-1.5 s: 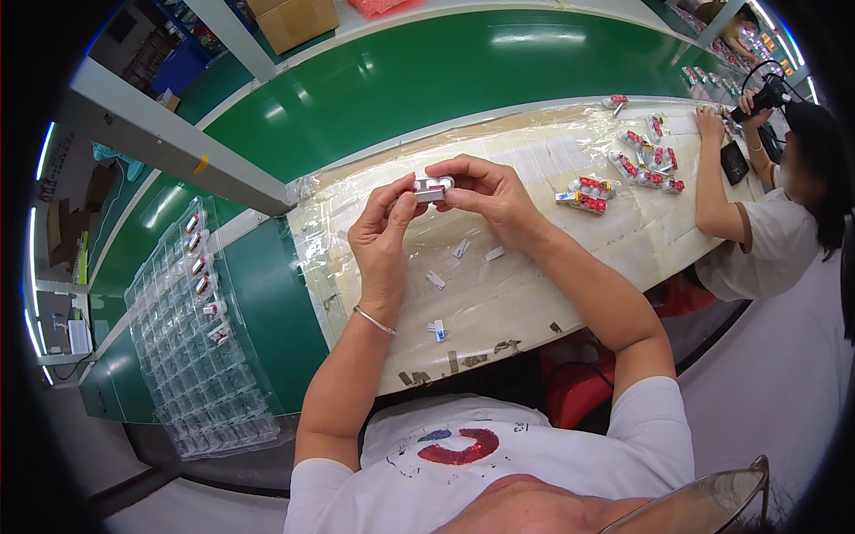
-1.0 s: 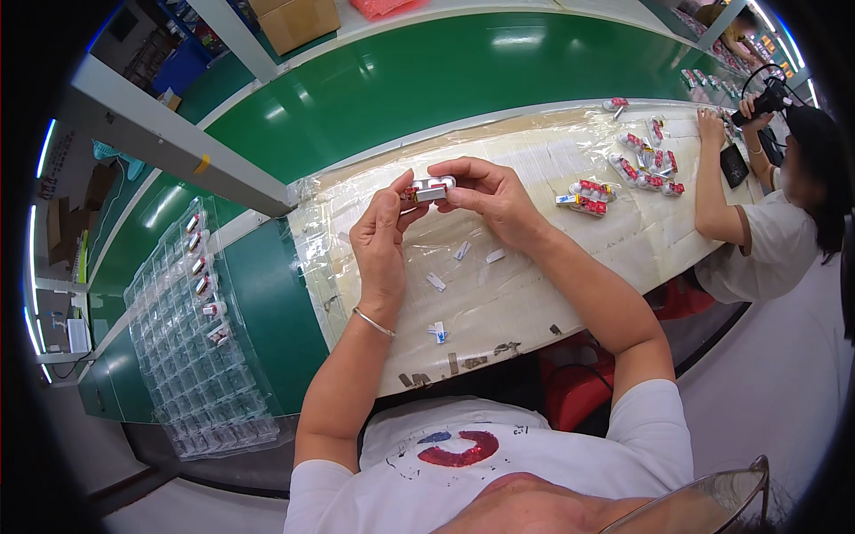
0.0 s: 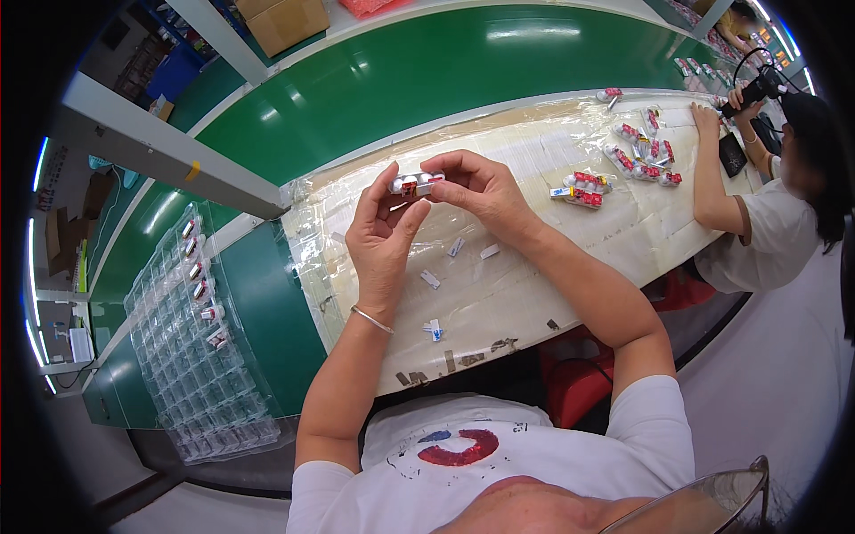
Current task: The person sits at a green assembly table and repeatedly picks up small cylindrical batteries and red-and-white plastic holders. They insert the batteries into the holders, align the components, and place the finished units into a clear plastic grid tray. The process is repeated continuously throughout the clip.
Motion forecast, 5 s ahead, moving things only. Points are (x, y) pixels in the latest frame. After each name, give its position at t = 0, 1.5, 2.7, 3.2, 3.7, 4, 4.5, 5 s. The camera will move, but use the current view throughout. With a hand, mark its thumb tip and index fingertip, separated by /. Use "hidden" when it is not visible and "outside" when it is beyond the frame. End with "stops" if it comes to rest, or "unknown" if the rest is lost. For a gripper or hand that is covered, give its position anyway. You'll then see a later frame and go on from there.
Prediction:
red-and-white holder with silver battery: (415, 184) (414, 184) (361, 208) (221, 366) (225, 357) stops
red-and-white holder with silver battery: (580, 198) (580, 198) (580, 198) (580, 198) (580, 198) (574, 201) (486, 212) (381, 242)
red-and-white holder with silver battery: (589, 182) (589, 182) (589, 182) (589, 182) (589, 182) (584, 186) (494, 209) (434, 198)
blue-and-white adhesive backing strip: (558, 192) (558, 192) (558, 192) (558, 192) (558, 192) (554, 197) (462, 204) (369, 213)
left hand: (420, 203)/(394, 168) (390, 190)/(396, 172) (350, 221)/(343, 198) (208, 364)/(208, 357) (214, 362)/(209, 351) (218, 360)/(205, 340) (459, 264)/(464, 246) (373, 230)/(389, 215)
right hand: (434, 191)/(423, 169) (427, 195)/(422, 166) (458, 175)/(448, 152) (551, 157)/(541, 139) (597, 201)/(599, 178) (585, 204)/(589, 180) (504, 219)/(506, 204) (443, 221)/(435, 203)

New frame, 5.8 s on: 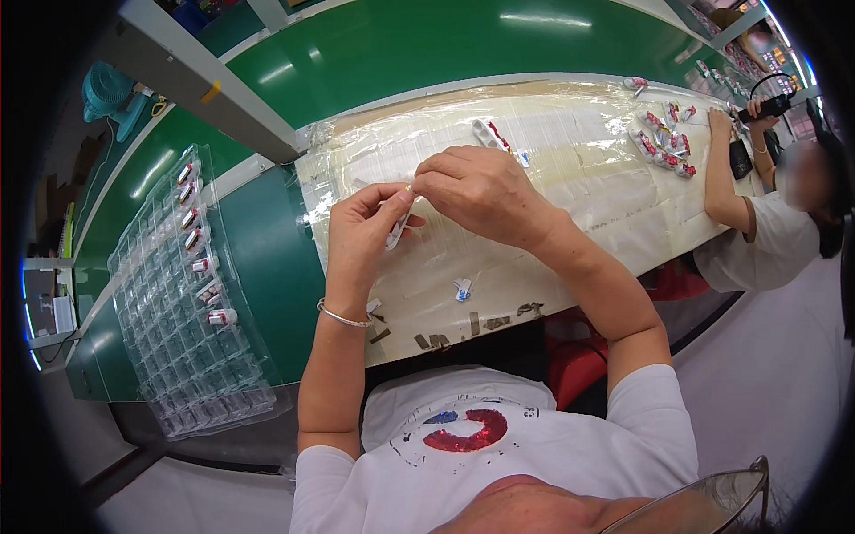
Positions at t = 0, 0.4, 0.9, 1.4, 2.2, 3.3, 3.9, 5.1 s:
red-and-white holder with silver battery: (399, 223) (399, 221) (388, 198) (425, 192) (406, 178) (406, 174) (413, 172) (414, 169)
blue-and-white adhesive backing strip: hidden hidden (469, 215) (496, 261) stops
left hand: (408, 190)/(413, 193) (405, 190)/(412, 191) (390, 184)/(399, 177) (412, 185)/(411, 158) (410, 189)/(402, 173) (395, 189)/(403, 160) stops
right hand: (433, 191)/(427, 187) (430, 193)/(427, 187) (462, 165)/(446, 165) (441, 152)/(429, 153) (435, 177)/(434, 161) (431, 188)/(430, 166) (430, 198)/(433, 179) (433, 195)/(434, 177)

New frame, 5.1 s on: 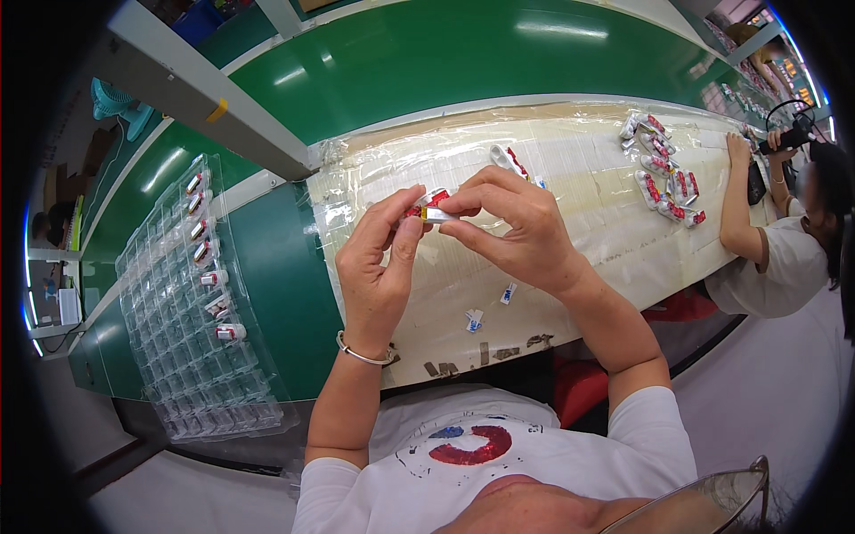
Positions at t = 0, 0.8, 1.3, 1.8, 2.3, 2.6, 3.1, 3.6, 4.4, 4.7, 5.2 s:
red-and-white holder with silver battery: (430, 207) (434, 213) (430, 215) (433, 216) (448, 228) (448, 225) (433, 219) (432, 221) (428, 222) (428, 222) (432, 206)
left hand: (416, 221)/(418, 192) (430, 229)/(427, 196) (431, 235)/(417, 201) (431, 232)/(419, 202) (435, 243)/(433, 212) (434, 243)/(432, 212) (430, 236)/(423, 205) (433, 240)/(424, 206) (427, 236)/(424, 206) (427, 235)/(423, 204) (417, 223)/(417, 198)
right hand: (449, 229)/(450, 210) (456, 227)/(457, 205) (457, 222)/(461, 200) (458, 234)/(457, 211) (474, 248)/(469, 226) (469, 241)/(466, 224) (464, 234)/(460, 210) stops

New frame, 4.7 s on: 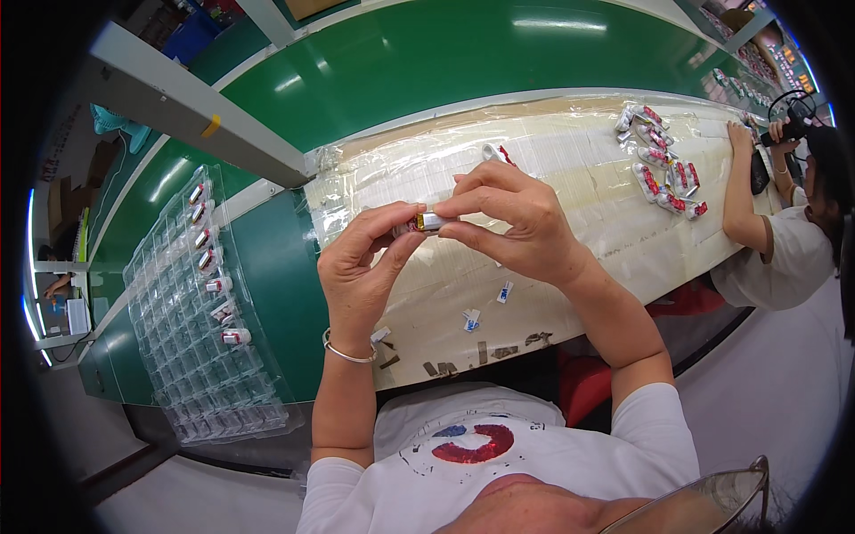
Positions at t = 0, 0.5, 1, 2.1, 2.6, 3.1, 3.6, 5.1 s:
red-and-white holder with silver battery: (419, 224) (423, 209) (423, 216) (428, 227) (426, 225) (418, 221) (427, 221) (440, 212)
left hand: (420, 237)/(415, 207) (411, 226)/(408, 202) (416, 227)/(409, 198) (430, 229)/(435, 223) (426, 219)/(438, 219) (411, 215)/(421, 207) (416, 216)/(427, 211) (426, 223)/(425, 208)
right hand: (447, 233)/(444, 211) (453, 233)/(447, 214) (455, 210)/(445, 217) (456, 193)/(448, 194) (462, 188)/(447, 182) (513, 141)/(506, 131) (463, 190)/(454, 172) (458, 217)/(444, 198)

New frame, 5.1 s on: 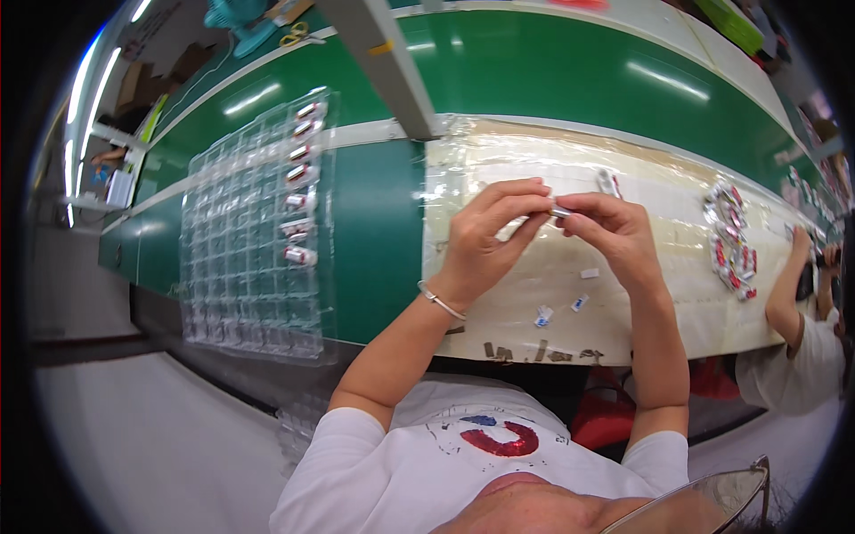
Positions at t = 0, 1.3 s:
red-and-white holder with silver battery: (554, 211) (534, 207)
left hand: (539, 216)/(548, 202) (533, 221)/(531, 189)

